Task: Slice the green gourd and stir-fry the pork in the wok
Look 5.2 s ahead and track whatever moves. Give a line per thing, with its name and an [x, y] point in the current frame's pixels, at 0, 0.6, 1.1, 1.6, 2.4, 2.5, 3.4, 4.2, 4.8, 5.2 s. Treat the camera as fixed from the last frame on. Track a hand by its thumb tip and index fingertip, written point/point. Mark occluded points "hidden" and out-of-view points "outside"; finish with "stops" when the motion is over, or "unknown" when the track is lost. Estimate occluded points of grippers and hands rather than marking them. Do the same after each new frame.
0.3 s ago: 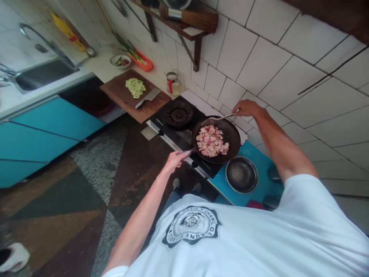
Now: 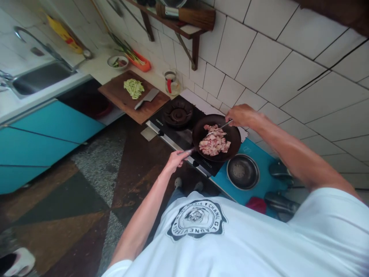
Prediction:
slotted metal spatula: [221, 127] [222, 162] [215, 152] [238, 145] [239, 129] [229, 129] [229, 144] [210, 155] [212, 145] [228, 159]
pile of pork slices: [214, 142] [211, 140] [212, 137] [215, 137] [213, 139] [212, 139] [210, 140] stops
left hand: [190, 152]/[187, 155] [192, 156]/[187, 158] [193, 159]/[188, 161] [193, 157]/[189, 160] [193, 155]/[189, 159] [193, 155]/[189, 158] [192, 161]/[187, 158] [194, 161]/[189, 160] [193, 159]/[190, 160] [193, 158]/[191, 160]
right hand: [231, 125]/[227, 121] [235, 170]/[234, 166] [220, 161]/[222, 157] [244, 148]/[246, 153] [252, 131]/[254, 129] [241, 129]/[243, 128] [236, 147]/[239, 149] [209, 164]/[211, 162] [211, 146]/[214, 140] [234, 172]/[234, 166]

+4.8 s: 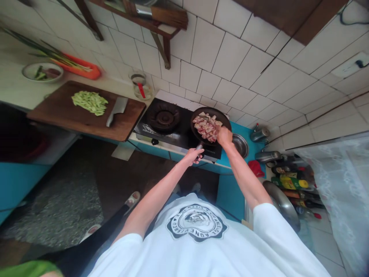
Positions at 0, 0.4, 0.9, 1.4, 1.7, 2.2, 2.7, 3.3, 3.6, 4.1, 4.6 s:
slotted metal spatula: [216, 132] [233, 137] [229, 138] [228, 132] [228, 128] [220, 136] [221, 140] stops
left hand: [205, 149]/[201, 152] [205, 149]/[202, 152] [205, 148]/[201, 152] [203, 149]/[200, 152] [204, 148]/[199, 152] [205, 148]/[200, 152] [197, 151]/[196, 157] [170, 192]/[169, 195] [182, 198]/[181, 201] [183, 197]/[182, 199] [45, 269]/[11, 257]
right hand: [218, 132]/[217, 127] [245, 143]/[241, 140] [240, 142]/[239, 137] unknown

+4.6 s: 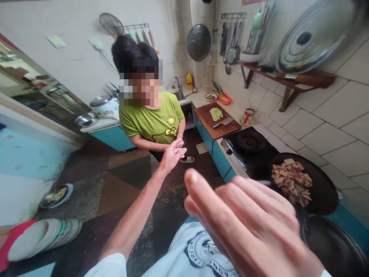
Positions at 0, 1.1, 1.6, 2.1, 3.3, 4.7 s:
slotted metal spatula: [301, 197] [301, 197] [301, 197] [301, 197] [301, 197] [347, 213]
black wok: [303, 184] [303, 184] [303, 184] [303, 184] [303, 184] [296, 178]
pile of pork slices: [291, 181] [291, 181] [291, 181] [291, 181] [291, 181] [297, 176]
left hand: [184, 148]/[181, 139] [195, 176]/[194, 174] unknown
right hand: [199, 203]/[200, 151] [205, 126]/[209, 123] unknown

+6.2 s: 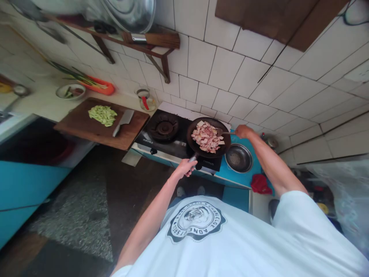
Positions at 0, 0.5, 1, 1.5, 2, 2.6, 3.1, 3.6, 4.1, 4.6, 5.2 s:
slotted metal spatula: hidden [226, 124] [213, 126] [234, 143] [227, 151] [221, 152] [217, 154] [222, 153] [256, 167] [259, 155] [255, 176]
pale ginger slice: hidden hidden hidden [205, 151] [205, 151] [204, 150] [203, 148] [213, 138] [262, 154] stops
left hand: [198, 161]/[194, 164] [199, 160]/[194, 164] [199, 160]/[194, 164] [199, 160]/[194, 163] [199, 155]/[197, 151] [198, 149]/[200, 148] [196, 150]/[196, 151] [202, 147]/[203, 146] [194, 154]/[194, 153] [222, 143]/[222, 142] [229, 137]/[229, 139]

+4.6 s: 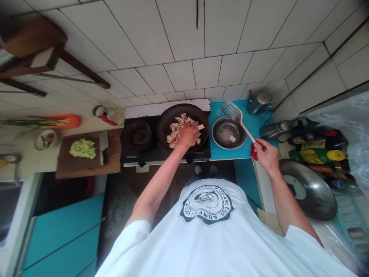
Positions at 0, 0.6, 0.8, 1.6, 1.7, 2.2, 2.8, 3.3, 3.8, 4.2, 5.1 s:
slotted metal spatula: [244, 128] [248, 151] [251, 151] [216, 133] [216, 136] [201, 133] [181, 151] [193, 145] [189, 142] [206, 123] [201, 115]
pile of pork slices: [182, 131] [182, 131] [182, 131] [184, 134] [185, 133] [182, 132] [179, 133] [171, 136] [175, 130] [176, 133] [177, 135]
pale ginger slice: [201, 127] [205, 121] [223, 123] [236, 133] stops
left hand: [196, 133]/[198, 131] [204, 121]/[205, 123] [221, 123]/[221, 123] [174, 161]/[174, 165] [177, 161]/[176, 165] [179, 162]/[178, 166] [179, 165]/[176, 168] stops
right hand: [256, 145]/[255, 140] [252, 171]/[252, 168] [255, 169]/[255, 167] [238, 134]/[233, 129] [236, 137]/[231, 132] [215, 137]/[215, 133] [187, 161]/[188, 152] [205, 151]/[204, 145] [197, 148]/[197, 142] [215, 120]/[219, 123] [212, 112]/[217, 111]

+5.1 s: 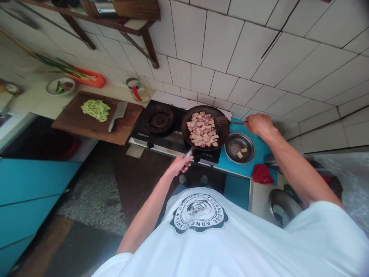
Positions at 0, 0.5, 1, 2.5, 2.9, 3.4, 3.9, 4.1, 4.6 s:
slotted metal spatula: [232, 122] [221, 122] [237, 130] [248, 133] [233, 130] [229, 136] [226, 129] [231, 121] [218, 122]
left hand: [195, 157]/[190, 159] [194, 156]/[190, 160] [208, 140]/[210, 139] [206, 148]/[206, 146] [189, 149]/[188, 145] [196, 156]/[191, 158] stops
right hand: [245, 123]/[248, 123] [230, 122]/[231, 122] [247, 139]/[246, 134] [263, 145]/[261, 141] [242, 134]/[244, 135] [237, 136]/[239, 136] [239, 134]/[239, 132] [242, 121]/[244, 121] [227, 123]/[227, 122]

